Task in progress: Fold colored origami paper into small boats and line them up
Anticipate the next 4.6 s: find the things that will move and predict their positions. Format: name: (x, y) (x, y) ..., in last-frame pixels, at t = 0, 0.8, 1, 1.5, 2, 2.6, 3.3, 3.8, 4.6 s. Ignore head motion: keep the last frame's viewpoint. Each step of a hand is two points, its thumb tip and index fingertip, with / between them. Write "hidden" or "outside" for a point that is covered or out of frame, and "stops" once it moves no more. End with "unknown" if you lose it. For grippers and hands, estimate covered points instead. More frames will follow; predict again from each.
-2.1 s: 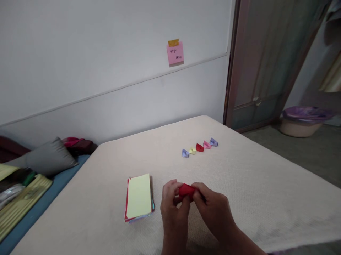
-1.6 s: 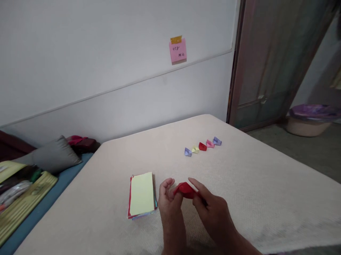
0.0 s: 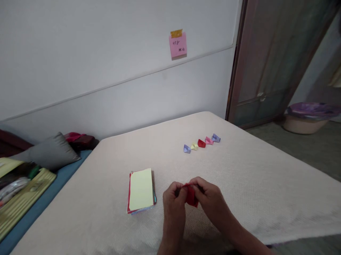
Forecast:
red paper boat: (191, 195) (190, 199) (191, 205) (193, 186) (186, 186) (185, 188) (185, 187) (186, 189) (183, 187)
left hand: (185, 186)/(189, 193) (187, 189)/(188, 197) (188, 194)/(191, 200) (187, 189)/(179, 179) (180, 187)/(178, 179) (178, 185)/(177, 179) (181, 187)/(179, 179) (181, 190)/(187, 190) (176, 187)/(179, 184)
right hand: (193, 185)/(190, 191) (194, 187)/(188, 189) (194, 190)/(188, 195) (203, 182)/(199, 186) (200, 185)/(195, 187) (195, 190)/(183, 191) (192, 188)/(185, 190) (193, 188)/(187, 191) (195, 189)/(190, 195)

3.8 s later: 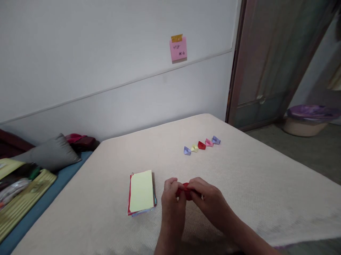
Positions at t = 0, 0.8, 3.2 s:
red paper boat: (186, 191) (183, 189) (224, 133)
left hand: (181, 192)/(187, 192) (177, 189)/(179, 186) unknown
right hand: (193, 190)/(187, 193) (196, 191)/(191, 197) (226, 138)/(228, 137)

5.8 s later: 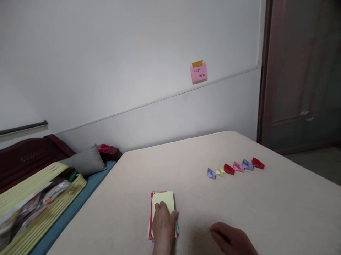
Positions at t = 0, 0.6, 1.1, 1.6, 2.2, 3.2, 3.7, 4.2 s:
pale yellow paper sheet: (163, 208) (162, 209) (176, 211) (205, 219) (207, 206) (211, 209) (213, 214) (213, 211)
left hand: (172, 211)/(168, 209) (169, 210)/(169, 212) (171, 205)/(170, 212) (193, 211)/(190, 219) (196, 209)/(197, 219) (208, 214)/(210, 212) (207, 215)/(207, 213) (214, 217)/(212, 216)

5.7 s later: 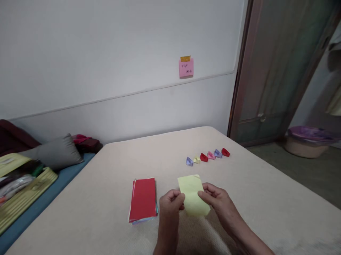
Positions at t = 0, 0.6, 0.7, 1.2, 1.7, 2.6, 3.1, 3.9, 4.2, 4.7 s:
pale yellow paper sheet: (193, 196) (195, 197) (195, 197) (198, 202) (197, 202) (192, 193) (198, 203) (184, 186) (179, 181) (193, 189)
left hand: (184, 192)/(185, 198) (185, 193)/(186, 194) (186, 194)/(186, 193) (182, 197)/(186, 198) (187, 195)/(186, 194) (183, 192)/(186, 194) (188, 199)/(186, 203) (183, 192)/(182, 194) (179, 189)/(178, 186) (186, 200)/(188, 189)
right hand: (198, 191)/(195, 191) (200, 193)/(200, 197) (201, 193)/(200, 196) (203, 195)/(203, 199) (201, 192)/(198, 192) (199, 192)/(197, 186) (202, 186)/(201, 181) (199, 199)/(193, 193) (197, 198)/(190, 189) (201, 190)/(190, 179)

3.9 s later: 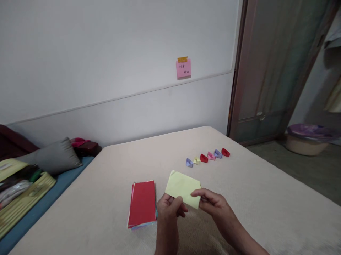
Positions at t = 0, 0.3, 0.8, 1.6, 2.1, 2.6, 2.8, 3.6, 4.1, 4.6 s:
pale yellow paper sheet: (183, 189) (178, 184) (192, 192) (190, 191) (182, 190) (185, 191) (184, 191) (189, 188) stops
left hand: (182, 195)/(181, 198) (178, 192)/(177, 189) (185, 203)/(187, 192) (182, 193)/(184, 204) (182, 196)/(185, 201) (181, 194)/(183, 205) (182, 195)/(182, 205) (191, 198)/(194, 204) (190, 197)/(193, 207) (189, 197)/(191, 206)
right hand: (199, 203)/(193, 196) (196, 201)/(190, 192) (200, 194)/(189, 182) (199, 195)/(194, 186) (203, 188)/(197, 186) (200, 192)/(195, 179) (198, 202)/(190, 196) (200, 192)/(206, 198) (202, 188)/(205, 178) (201, 192)/(202, 181)

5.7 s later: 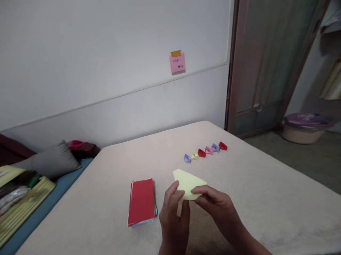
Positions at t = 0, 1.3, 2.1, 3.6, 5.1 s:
pale yellow paper sheet: (189, 184) (191, 185) (187, 191) (184, 197) (185, 195)
left hand: (185, 200)/(185, 192) (187, 194)/(175, 184) (188, 196)/(188, 193) (174, 189)/(175, 200) (184, 194)/(185, 188)
right hand: (195, 196)/(193, 195) (193, 191)/(195, 183) (196, 193)/(197, 188) (192, 201)/(185, 202) (193, 196)/(190, 189)

